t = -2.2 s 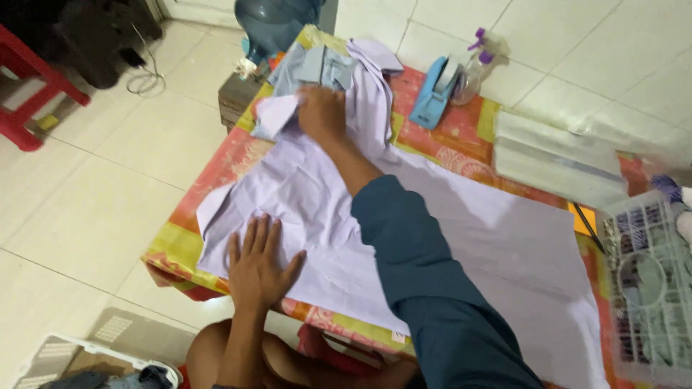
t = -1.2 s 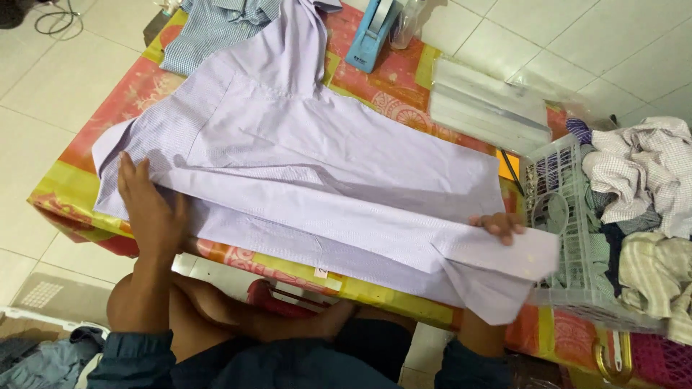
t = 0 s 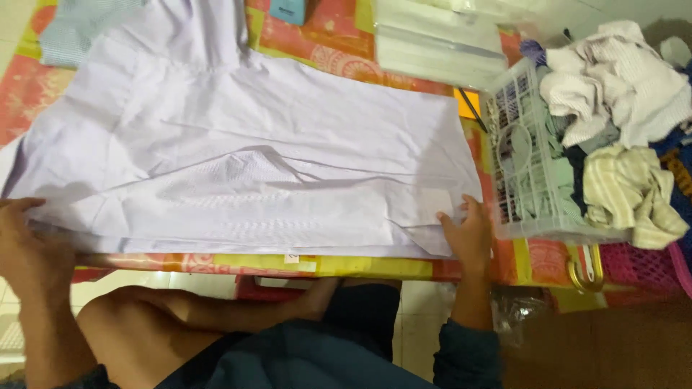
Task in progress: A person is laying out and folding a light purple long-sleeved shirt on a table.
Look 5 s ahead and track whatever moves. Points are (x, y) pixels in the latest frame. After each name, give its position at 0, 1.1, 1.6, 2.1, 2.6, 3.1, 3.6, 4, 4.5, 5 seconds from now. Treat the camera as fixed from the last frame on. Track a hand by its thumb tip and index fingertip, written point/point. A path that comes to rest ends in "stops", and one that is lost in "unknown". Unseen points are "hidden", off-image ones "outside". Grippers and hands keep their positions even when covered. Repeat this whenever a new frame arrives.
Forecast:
left hand: (42, 244)/(39, 202) (180, 208)/(138, 174) (201, 213)/(193, 166) (231, 210)/(220, 173) (109, 223)/(78, 184) (215, 190)/(181, 155) (213, 192)/(176, 154) (217, 191)/(176, 153) (266, 208)/(256, 169) (183, 227)/(174, 196)
right hand: (439, 210)/(459, 195) (315, 172)/(310, 146) (379, 187)/(381, 165) (325, 217)/(324, 182) (319, 208)/(332, 174) (222, 156)/(218, 142) (186, 209)/(179, 167) (357, 167)/(354, 148) (422, 220)/(426, 192) (445, 259)/(436, 225)

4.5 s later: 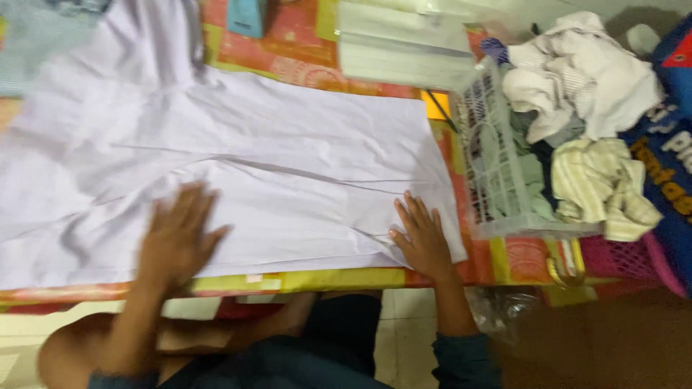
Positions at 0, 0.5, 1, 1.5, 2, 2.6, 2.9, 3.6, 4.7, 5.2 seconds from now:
light purple long-sleeved shirt: (205, 173) (205, 173) (222, 172) stops
left hand: (224, 230)/(213, 191) (132, 258)/(118, 227) (132, 257)/(132, 243) (267, 253)/(279, 223) (367, 270)/(382, 251) (367, 269)/(381, 255) (366, 270)/(380, 257) (365, 271)/(378, 257) (363, 272)/(379, 258) (368, 271)/(383, 251)
right hand: (391, 230)/(394, 201) (414, 269)/(404, 235) (415, 242)/(426, 245) (417, 243)/(404, 242) (414, 252)/(406, 246) (399, 248)/(411, 237) (414, 249)/(413, 235) (431, 251)/(428, 234) (421, 242)/(425, 228) (415, 241)/(420, 236)

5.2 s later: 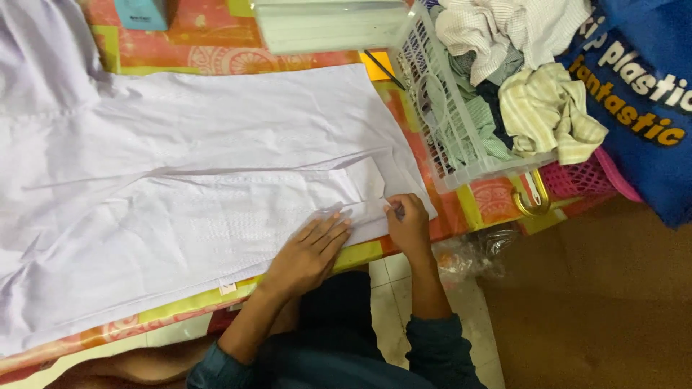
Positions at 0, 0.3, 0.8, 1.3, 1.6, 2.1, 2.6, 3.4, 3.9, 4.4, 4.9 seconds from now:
light purple long-sleeved shirt: (162, 186) (154, 189) (160, 188) (156, 187) (152, 195) (161, 186) (176, 225) (179, 229) (172, 227) (174, 222) (188, 231)
left hand: (341, 252)/(351, 229) (276, 235)/(270, 206) (212, 231)/(166, 201) (202, 233)/(164, 202) (38, 184)/(20, 166) outside outside outside (19, 113)/outside outside outside
right hand: (385, 209)/(389, 204) (383, 198)/(390, 181) (356, 167)/(358, 164) (324, 112)/(323, 89) (328, 85)/(313, 57) (334, 77)/(339, 77) (375, 187)/(372, 181) (373, 197)/(371, 193) (372, 203)/(369, 196) stops

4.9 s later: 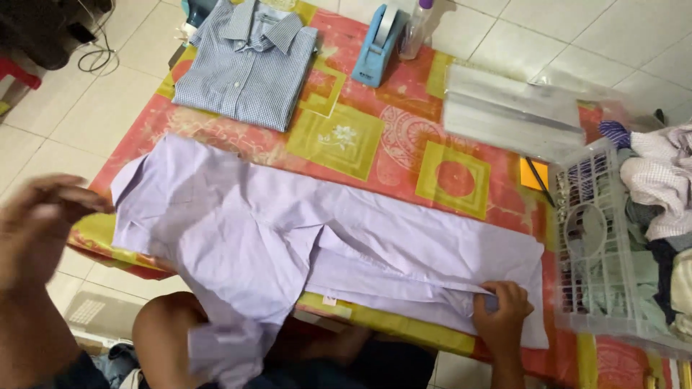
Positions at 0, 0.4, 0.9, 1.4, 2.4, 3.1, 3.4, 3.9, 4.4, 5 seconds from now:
left hand: (71, 209)/(83, 183) (180, 180)/(184, 157) (184, 138)/(188, 130) (212, 143)/(219, 127) (221, 169)/(217, 155) (302, 200)/(302, 172) (268, 176)/(259, 148) (252, 168)/(239, 157) (242, 223)/(252, 185) (249, 221)/(246, 185)
right hand: (480, 297)/(481, 289) (497, 276)/(505, 273) (522, 233)/(520, 233) (523, 233)/(535, 198) (490, 245)/(522, 234) (442, 246)/(452, 220) (485, 252)/(507, 233) (515, 257)/(522, 244) (510, 303)/(508, 286) (529, 328)/(514, 311)

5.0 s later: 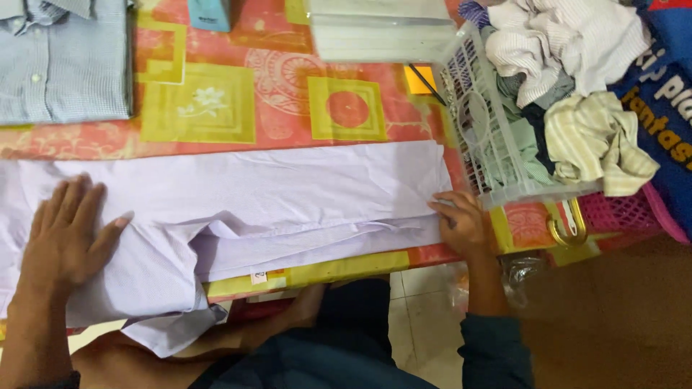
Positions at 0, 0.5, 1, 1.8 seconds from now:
left hand: (123, 225)/(100, 187) (138, 190)/(118, 162) (75, 181)/(32, 150) (175, 194)/(150, 158)
right hand: (446, 215)/(430, 205) (355, 182)/(358, 146) (396, 174)/(410, 148) (317, 181)/(318, 149)

